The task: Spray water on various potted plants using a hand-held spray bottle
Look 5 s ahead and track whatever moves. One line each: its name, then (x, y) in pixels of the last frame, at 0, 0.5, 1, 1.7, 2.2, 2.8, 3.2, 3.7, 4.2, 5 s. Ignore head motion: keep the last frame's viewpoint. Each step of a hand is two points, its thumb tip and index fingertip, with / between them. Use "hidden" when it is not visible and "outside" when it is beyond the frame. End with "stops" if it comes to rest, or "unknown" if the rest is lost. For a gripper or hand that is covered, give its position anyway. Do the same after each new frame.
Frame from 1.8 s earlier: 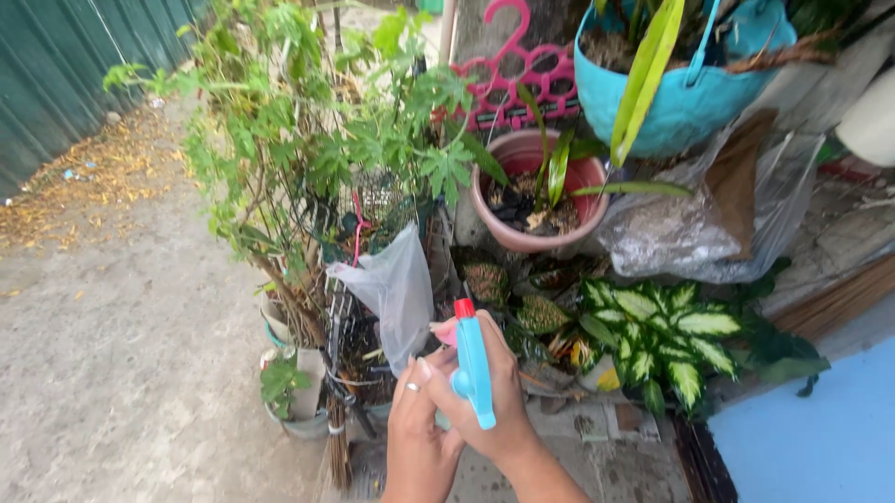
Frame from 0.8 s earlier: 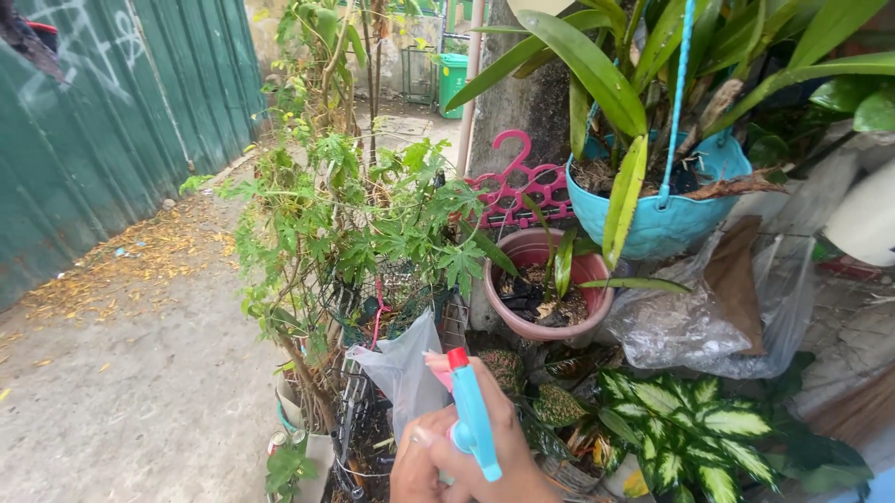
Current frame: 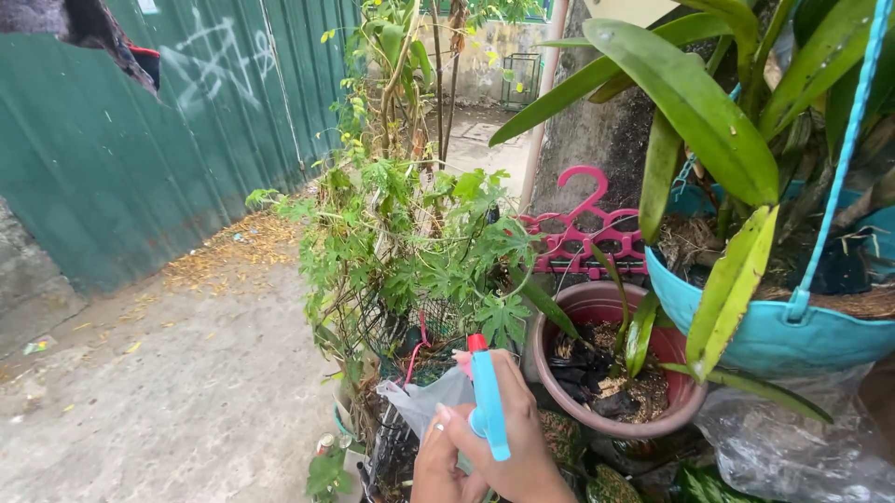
green spray bottle with blue head and pink trigger: (482, 426) (473, 408) (444, 340) (447, 322) (444, 374) (418, 367) (400, 354) (394, 372) (386, 379) (382, 393)
left hand: (490, 449)/(486, 425) (478, 409)/(472, 392) (461, 315)/(451, 304) (466, 305)/(454, 282) (460, 351)/(460, 339) (441, 319)/(431, 293) (420, 309)/(416, 281) (416, 331)/(407, 285) (397, 337)/(399, 345) (385, 340)/(379, 348)
right hand: (444, 408)/(457, 359) (443, 365)/(450, 357) (419, 291)/(429, 276) (423, 273)/(435, 257) (425, 399)/(457, 314) (399, 447)/(433, 380) (385, 433)/(429, 356) (395, 437)/(436, 366) (427, 468)/(452, 371) (588, 396)/(564, 387)

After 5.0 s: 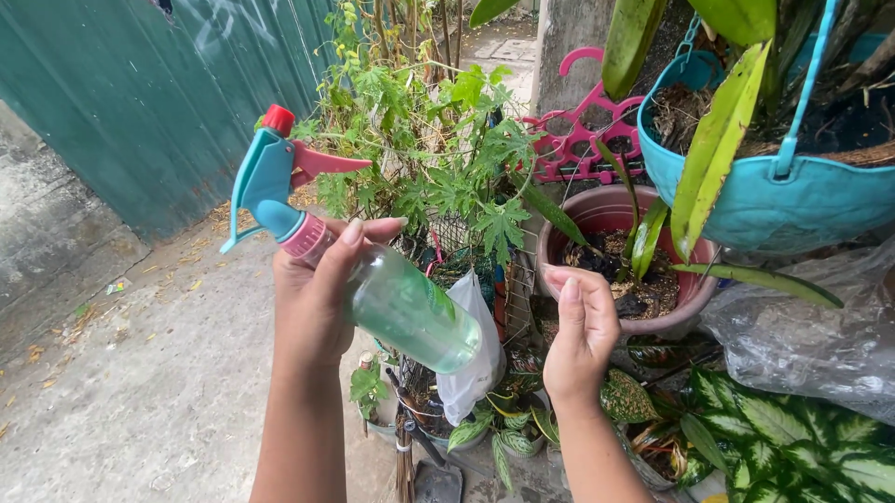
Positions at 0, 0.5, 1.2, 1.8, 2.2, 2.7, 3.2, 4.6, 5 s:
green spray bottle with blue head and pink trigger: (366, 277) (359, 273) (366, 267) (358, 268) (361, 265) (375, 268) (370, 268) (375, 289) (376, 296)
left hand: (365, 227)/(363, 238) (356, 222)/(355, 238) (363, 222)/(362, 232) (353, 221)/(355, 234) (361, 222)/(365, 232) (376, 224)/(377, 236) (371, 224)/(379, 234) (398, 250)/(394, 263) (404, 263)/(397, 278)
right hand: (574, 284)/(553, 279) (554, 289)/(533, 285) (490, 338)/(458, 294) (516, 310)/(467, 289) (477, 337)/(448, 298) (480, 328)/(455, 301) (485, 323)/(455, 300) (372, 202)/(368, 178) (352, 215)/(395, 129)

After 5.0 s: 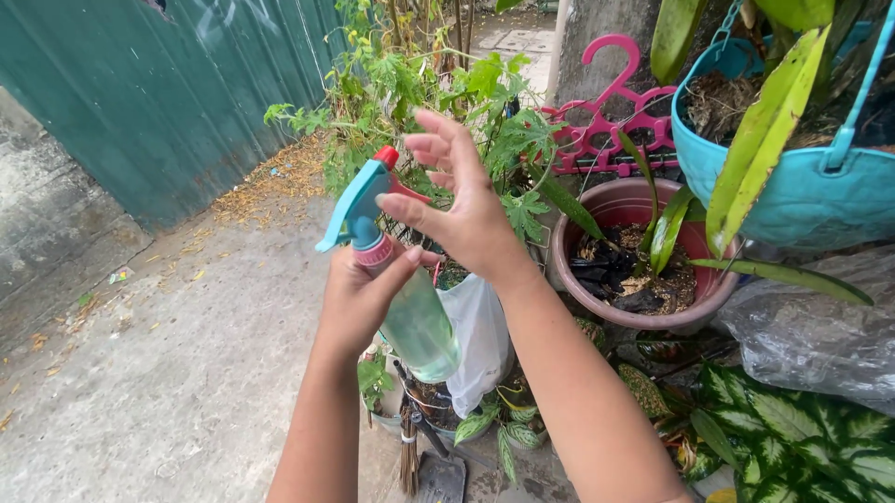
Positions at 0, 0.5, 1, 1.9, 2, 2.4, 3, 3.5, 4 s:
green spray bottle with blue head and pink trigger: (396, 286) (406, 253) (433, 280) (436, 234) (438, 236) (434, 277) (431, 287) (468, 251) (426, 215)
left hand: (425, 253)/(417, 268) (411, 228)/(433, 188) (441, 229)/(422, 250) (451, 143)/(457, 181) (454, 143)/(465, 175) (437, 198)/(491, 191) (447, 238)/(442, 247) (476, 340)/(430, 230) (484, 299)/(434, 243)
right hand: (377, 203)/(419, 115) (405, 354)/(418, 264) (481, 387)/(425, 320) (440, 315)/(493, 240) (442, 308)/(497, 236) (439, 397)/(426, 302) (444, 404)/(427, 299) (429, 363)/(443, 268) (502, 258)/(522, 180)

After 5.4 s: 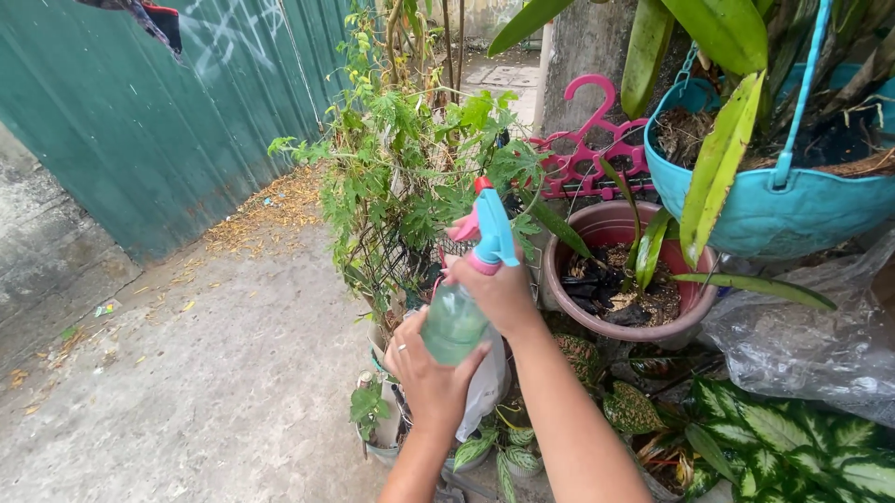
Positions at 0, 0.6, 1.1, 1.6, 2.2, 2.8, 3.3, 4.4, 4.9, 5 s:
green spray bottle with blue head and pink trigger: (467, 291) (472, 345) (478, 358) (470, 340) (466, 351) (468, 356) (457, 341) (456, 330) (445, 352) (446, 347)
left hand: (489, 345)/(424, 313) (444, 212)/(473, 214) (472, 236)/(479, 251) (395, 238)/(424, 233) (429, 216)/(462, 230) (455, 224)/(457, 249) (408, 265)/(421, 255) (400, 223)/(417, 213) (418, 226)/(434, 244) (406, 219)/(439, 219)
right hand: (447, 260)/(455, 230) (441, 310)/(445, 303) (451, 331)/(463, 343) (441, 309)/(446, 254) (439, 318)/(436, 265) (441, 329)/(444, 286) (434, 306)/(436, 257) (435, 298)/(434, 256) (419, 328)/(412, 271) (427, 318)/(423, 262)

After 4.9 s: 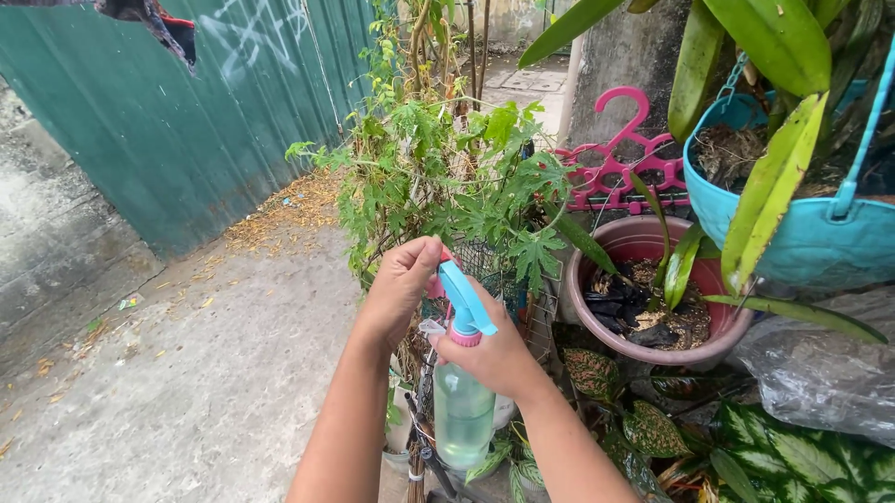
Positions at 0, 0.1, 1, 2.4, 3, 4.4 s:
green spray bottle with blue head and pink trigger: (464, 369) (466, 363) (449, 362) (507, 387) outside outside
left hand: (441, 238)/(456, 257) (429, 232)/(462, 231) (427, 234)/(441, 251) (536, 437)/(502, 367) outside outside
right hand: (438, 343)/(433, 284) (447, 333)/(444, 275) (431, 333)/(429, 281) (547, 429)/(575, 399) outside unknown

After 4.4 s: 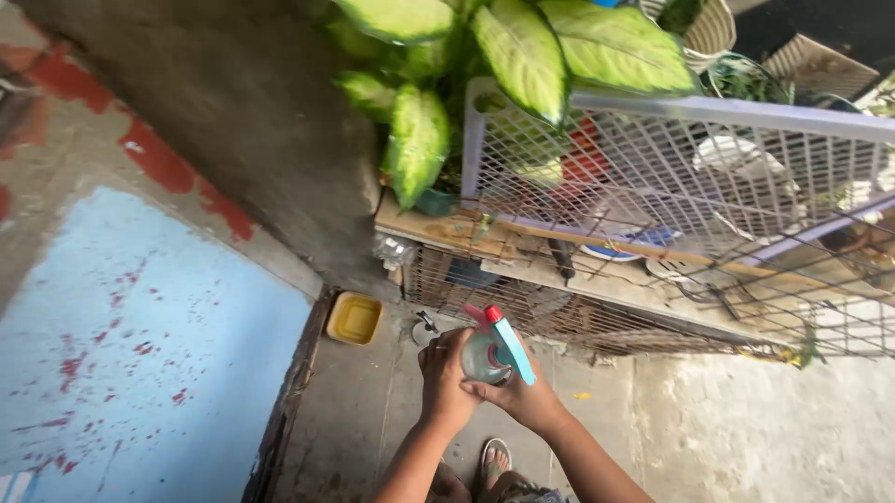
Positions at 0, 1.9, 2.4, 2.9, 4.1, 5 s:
green spray bottle with blue head and pink trigger: (491, 355) (584, 394) (652, 436) outside (841, 457) (859, 356)
small clear spray bottle with black head: (424, 331) (431, 326) (519, 346) outside outside outside
left hand: (480, 373)/(474, 331) (430, 324)/(432, 322) (519, 353)/(492, 341) outside outside (880, 80)/outside
right hand: (462, 382)/(474, 313) (586, 384)/(598, 370) unknown

